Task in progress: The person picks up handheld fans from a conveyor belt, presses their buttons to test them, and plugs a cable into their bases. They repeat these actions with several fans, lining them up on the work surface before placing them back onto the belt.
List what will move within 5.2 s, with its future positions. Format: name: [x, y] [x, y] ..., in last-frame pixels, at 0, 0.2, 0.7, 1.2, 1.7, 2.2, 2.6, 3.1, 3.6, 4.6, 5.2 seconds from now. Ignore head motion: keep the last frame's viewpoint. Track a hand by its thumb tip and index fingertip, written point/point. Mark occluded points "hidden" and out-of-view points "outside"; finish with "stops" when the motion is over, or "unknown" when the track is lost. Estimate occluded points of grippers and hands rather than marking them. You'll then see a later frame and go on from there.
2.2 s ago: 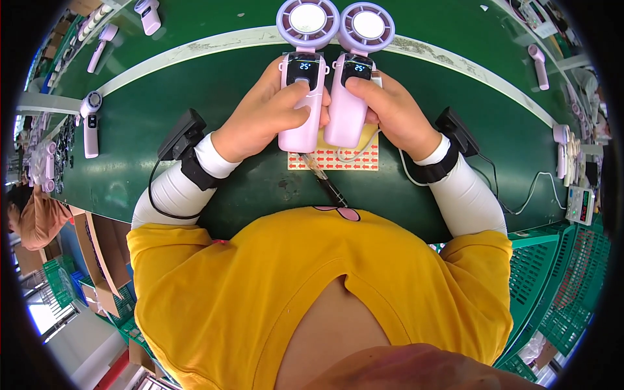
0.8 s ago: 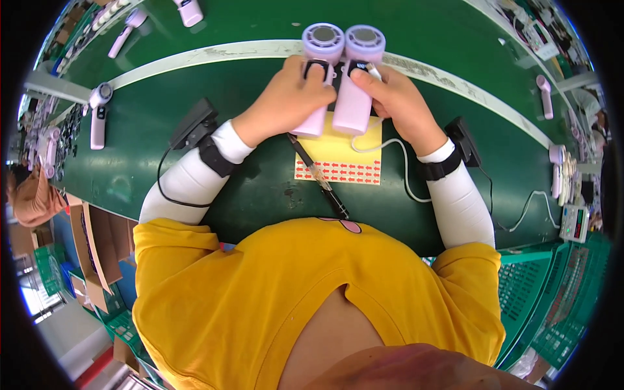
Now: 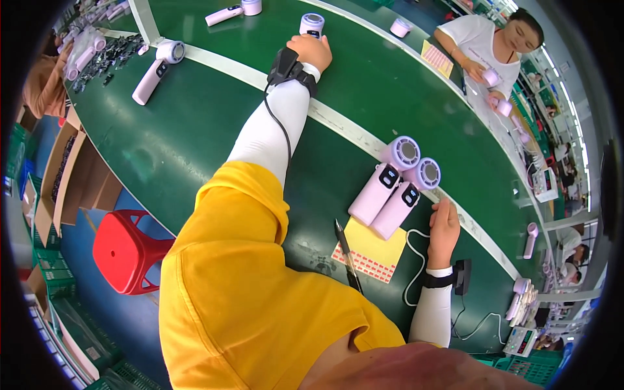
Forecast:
lilac handheld fan: [311, 34] [311, 33] [260, 20] [271, 24] [423, 192] [454, 279] [443, 281] [448, 272] [451, 275] [449, 271] [459, 270]
lilac handheld fan: [234, 12] [234, 12] [235, 14] [240, 20] [403, 130] [410, 237] [348, 212] [400, 237] [408, 242] [404, 233] [401, 225]
white charging cable: [413, 249] [420, 247] [430, 255] [427, 247] [410, 290] [396, 285] [394, 292] [390, 295] [389, 299] [396, 302] [398, 302]
left hand: [323, 39]/[304, 43] [314, 38]/[299, 46] [248, 23]/[235, 21] [268, 31]/[253, 30] [389, 167]/[383, 141] [362, 193]/[376, 156] [330, 160]/[334, 152] [346, 205]/[353, 168] [339, 217]/[355, 174] [338, 218]/[356, 180] [329, 215]/[355, 179]
right hand: [445, 201]/[435, 212] [449, 204]/[440, 212] [460, 213]/[451, 221] [462, 208]/[453, 218] [428, 209]/[420, 206] [449, 233]/[432, 226] [450, 242]/[431, 234] [444, 243]/[426, 234] [441, 245]/[421, 236] [427, 253]/[418, 233] [417, 258]/[414, 230]

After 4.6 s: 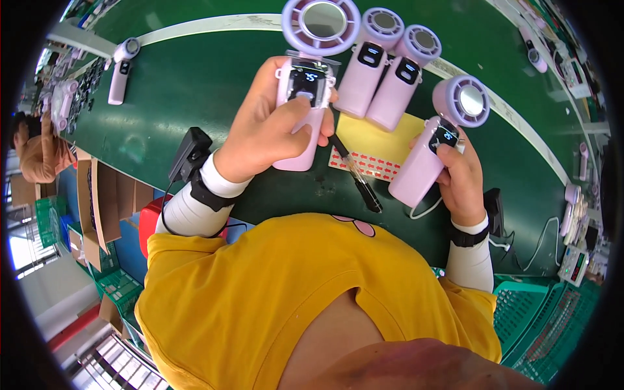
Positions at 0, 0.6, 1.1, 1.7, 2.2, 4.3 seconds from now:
lilac handheld fan: [307, 84] [308, 85] [309, 86] [310, 87] [319, 95] [316, 93]
left hand: [303, 118]/[311, 69] [292, 118]/[310, 68] [292, 120]/[312, 69] [289, 123]/[313, 68] [302, 124]/[322, 78] [298, 123]/[319, 76]
right hand: [446, 142]/[431, 120] [434, 151]/[426, 117] [431, 153]/[423, 119] [434, 155]/[424, 121] [438, 154]/[428, 122] [441, 141]/[430, 115]

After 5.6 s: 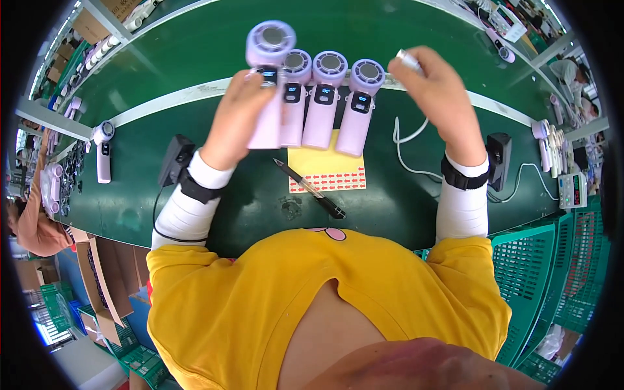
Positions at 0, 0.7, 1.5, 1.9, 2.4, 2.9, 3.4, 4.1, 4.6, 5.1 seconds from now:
lilac handheld fan: [324, 99] [324, 99] [324, 99] [324, 99] [324, 99] [324, 99] [330, 100] [352, 105] [345, 125] [357, 142]
lilac handheld fan: [360, 105] [378, 103] [359, 114] [363, 119] [354, 121] [228, 106] [237, 111] stops
lilac handheld fan: [267, 84] [263, 103] stops
white charging cable: [400, 144] [393, 166] [405, 148] [406, 154] [405, 152] [368, 131] [380, 118] [403, 135] [382, 138] [448, 86]
left hand: [270, 90]/[273, 87] [286, 97]/[274, 91] [350, 168]/[340, 133] [357, 176]/[343, 144] [346, 171]/[329, 142] [239, 121]/[231, 134] [240, 119]/[229, 124] [357, 164]/[349, 136] [337, 173]/[336, 133] [348, 190]/[347, 138]
right hand: [391, 67]/[399, 60] [375, 100]/[378, 93] [454, 55]/[401, 16] [459, 92]/[417, 37] [408, 57]/[370, 25] [335, 83]/[355, 73] [343, 87]/[342, 48] [414, 64]/[393, 17] [415, 63]/[367, 43] [459, 94]/[420, 38]

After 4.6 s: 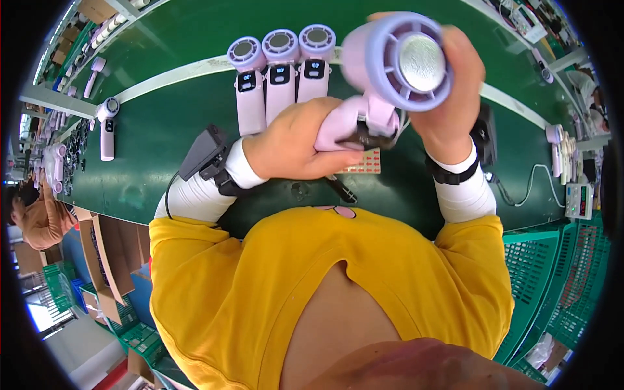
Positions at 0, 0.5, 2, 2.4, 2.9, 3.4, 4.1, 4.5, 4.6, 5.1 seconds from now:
lilac handheld fan: [314, 71] [314, 71] [314, 71] [314, 71] [314, 71] [314, 71] [314, 71] [314, 71] [314, 71] [330, 72]
lilac handheld fan: [375, 102] [393, 121] [158, 339] [329, 44] [348, 78] [329, 58] [84, 344] outside outside outside
white charging cable: [405, 122] [481, 76] [362, 56] [370, 56] [375, 117] [359, 79] [362, 59] [346, 86] [342, 96] [366, 112]
left hand: [352, 155]/[353, 114] [363, 173]/[365, 119] [216, 378]/[114, 338] [302, 64]/[327, 42] [317, 121]/[344, 67] [329, 127]/[341, 63] [162, 356]/[73, 346] [181, 11]/[174, 11] [209, 5]/[208, 3] [246, 13]/[234, 8]
right hand: [446, 47]/[393, 23] [496, 85]/[453, 23] [369, 61]/[367, 59] [384, 62]/[377, 74] [385, 115]/[386, 116] [362, 89]/[360, 95] [372, 69]/[378, 79] [337, 92]/[351, 95] [332, 99]/[343, 97] [332, 118]/[338, 102]

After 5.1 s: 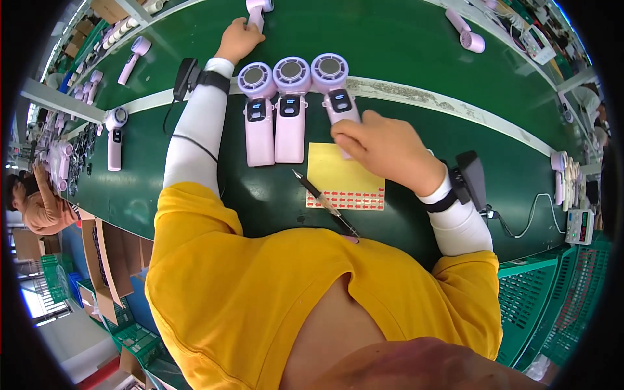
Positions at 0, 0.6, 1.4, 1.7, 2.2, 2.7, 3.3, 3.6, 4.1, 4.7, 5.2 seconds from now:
lilac handheld fan: [340, 104] [382, 71] [438, 147] [409, 191] [398, 205] outside [306, 107] [397, 152] [396, 125] [339, 93] hidden
lilac handheld fan: [256, 14] [401, 37] stops
white charging cable: [375, 152] [399, 171] [471, 197] [446, 231] [463, 209] [448, 104] [428, 132] [431, 169] [426, 148] [447, 127] [448, 105]
left hand: [258, 31]/[246, 25] [379, 130]/[376, 119] [397, 191]/[392, 144] [381, 199]/[394, 157] [285, 247]/[380, 183] outside [267, 112]/[347, 70] [360, 188]/[413, 119] [364, 176]/[392, 88] [361, 147]/[377, 71] outside/[92, 365]
right hand: [341, 152]/[347, 136] [378, 79]/[381, 89] [546, 125]/[494, 63] [515, 113]/[446, 83] [552, 188]/[517, 73] [455, 116]/[447, 100] [439, 145]/[429, 145] [452, 177]/[435, 181] [426, 165]/[422, 167] [453, 139]/[444, 151] [459, 110]/[445, 118]

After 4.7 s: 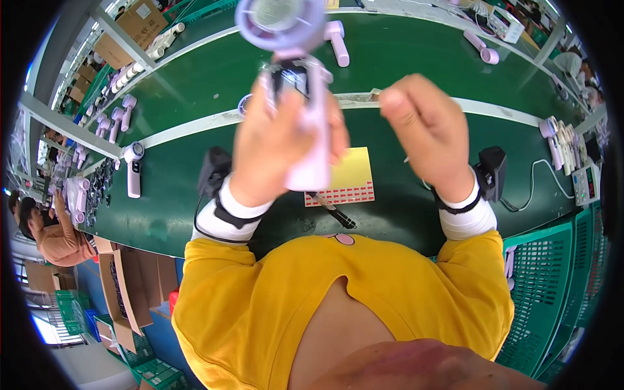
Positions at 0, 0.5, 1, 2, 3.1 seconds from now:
lilac handheld fan: [293, 88] [128, 255] [166, 65] [256, 79] [256, 79]
lilac handheld fan: [245, 105] [245, 105] [245, 105] [265, 137] [266, 134]
white charging cable: [378, 96] [384, 84] [384, 150] [359, 116] [354, 119]
left hand: [310, 115]/[322, 73] [177, 315]/[104, 251] [176, 79]/[167, 56] [276, 143]/[258, 141] [279, 143]/[259, 121]
right hand: [381, 99]/[387, 116] [390, 83]/[390, 96] [350, 115]/[364, 116] [288, 137]/[293, 128] [294, 141]/[296, 108]

